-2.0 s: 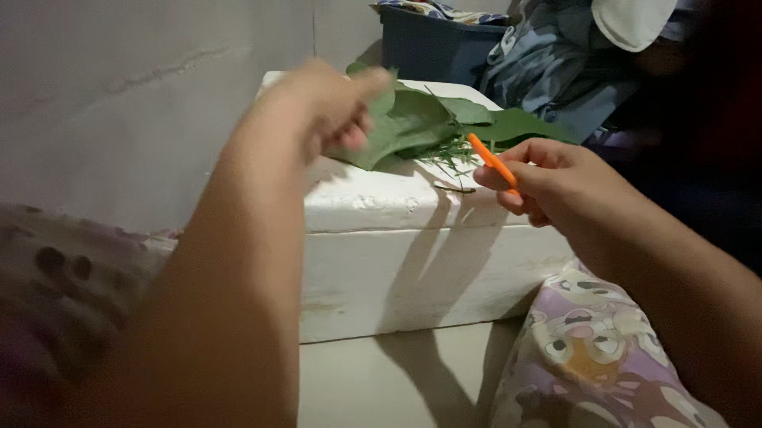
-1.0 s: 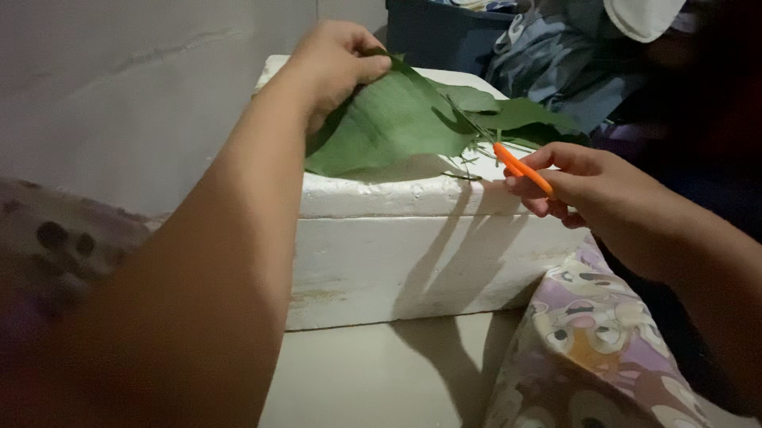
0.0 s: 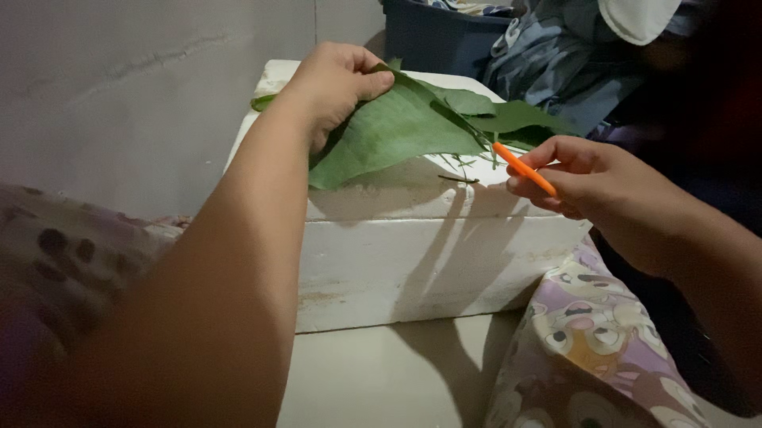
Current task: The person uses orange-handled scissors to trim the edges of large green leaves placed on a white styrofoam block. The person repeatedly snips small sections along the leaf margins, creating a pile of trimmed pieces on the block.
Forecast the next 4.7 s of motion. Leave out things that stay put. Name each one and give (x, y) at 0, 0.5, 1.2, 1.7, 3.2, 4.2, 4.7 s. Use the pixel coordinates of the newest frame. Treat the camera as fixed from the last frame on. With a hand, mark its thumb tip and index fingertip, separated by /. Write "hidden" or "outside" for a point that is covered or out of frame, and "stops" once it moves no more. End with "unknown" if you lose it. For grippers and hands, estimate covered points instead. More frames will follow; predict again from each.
orange-handled scissors: (500, 149) (496, 146) (497, 142) (489, 139) (487, 128) (487, 120) (487, 117)
large green leaf: (388, 126) (389, 131) (403, 136) (402, 138) (344, 104) (353, 97) (369, 102)
left hand: (389, 78)/(390, 82) (397, 80)/(397, 86) (407, 87)/(408, 91) (403, 82)/(411, 85) (316, 45)/(314, 57) (318, 44)/(322, 56) (339, 47)/(341, 55)
right hand: (516, 179)/(519, 184) (512, 173)/(513, 177) (521, 170)/(511, 168) (513, 163)/(507, 164) (512, 148)/(517, 164) (506, 149)/(505, 156) (506, 147)/(506, 153)

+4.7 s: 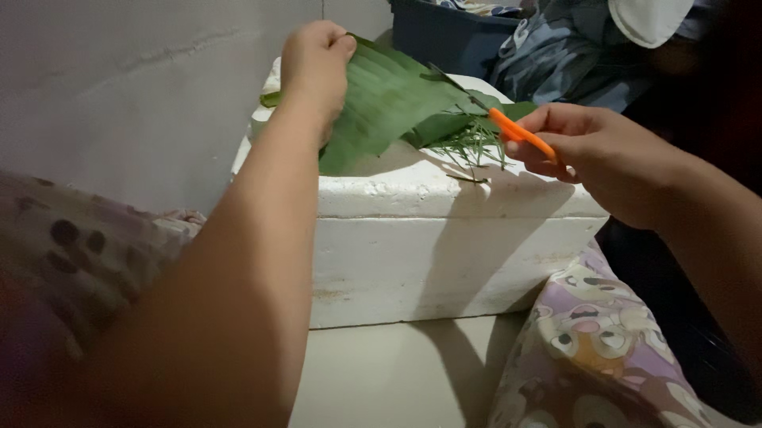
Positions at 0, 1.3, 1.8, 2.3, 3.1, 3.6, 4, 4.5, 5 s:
orange-handled scissors: (497, 115) (497, 114) (497, 115) (492, 116) (491, 116) (489, 111) (482, 106) (490, 124) (490, 122)
large green leaf: (379, 99) (399, 111) (410, 119) (417, 125) (427, 136) (432, 140) (367, 120) (348, 89) (351, 90)
left hand: (350, 43)/(351, 52) (373, 45)/(376, 54) (388, 52)/(386, 65) (404, 55)/(401, 61) (418, 70)/(416, 75) (429, 75)/(429, 81) (349, 63)/(346, 63) (310, 38)/(313, 41) (310, 41)/(315, 45)
right hand: (516, 146)/(515, 152) (519, 145)/(515, 144) (516, 146)/(511, 149) (516, 146)/(508, 145) (508, 149)/(506, 148) (505, 145)/(503, 144) (500, 130)/(500, 138) (515, 149)/(510, 159) (516, 145)/(509, 155)

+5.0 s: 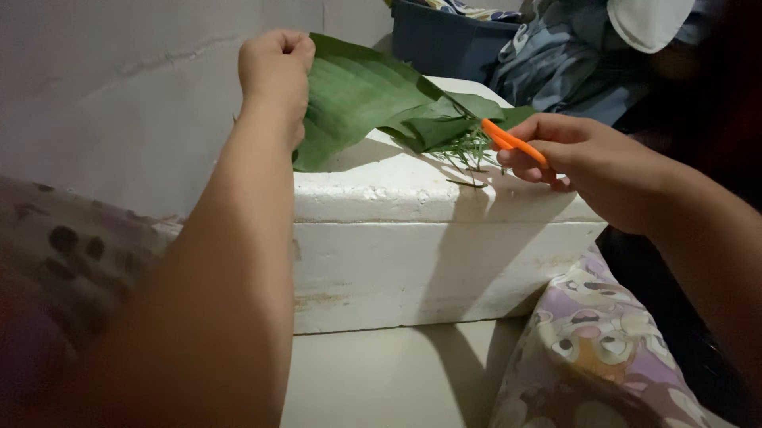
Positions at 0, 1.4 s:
large green leaf: (350, 94) (370, 108)
left hand: (309, 45)/(313, 50) (342, 58)/(346, 62)

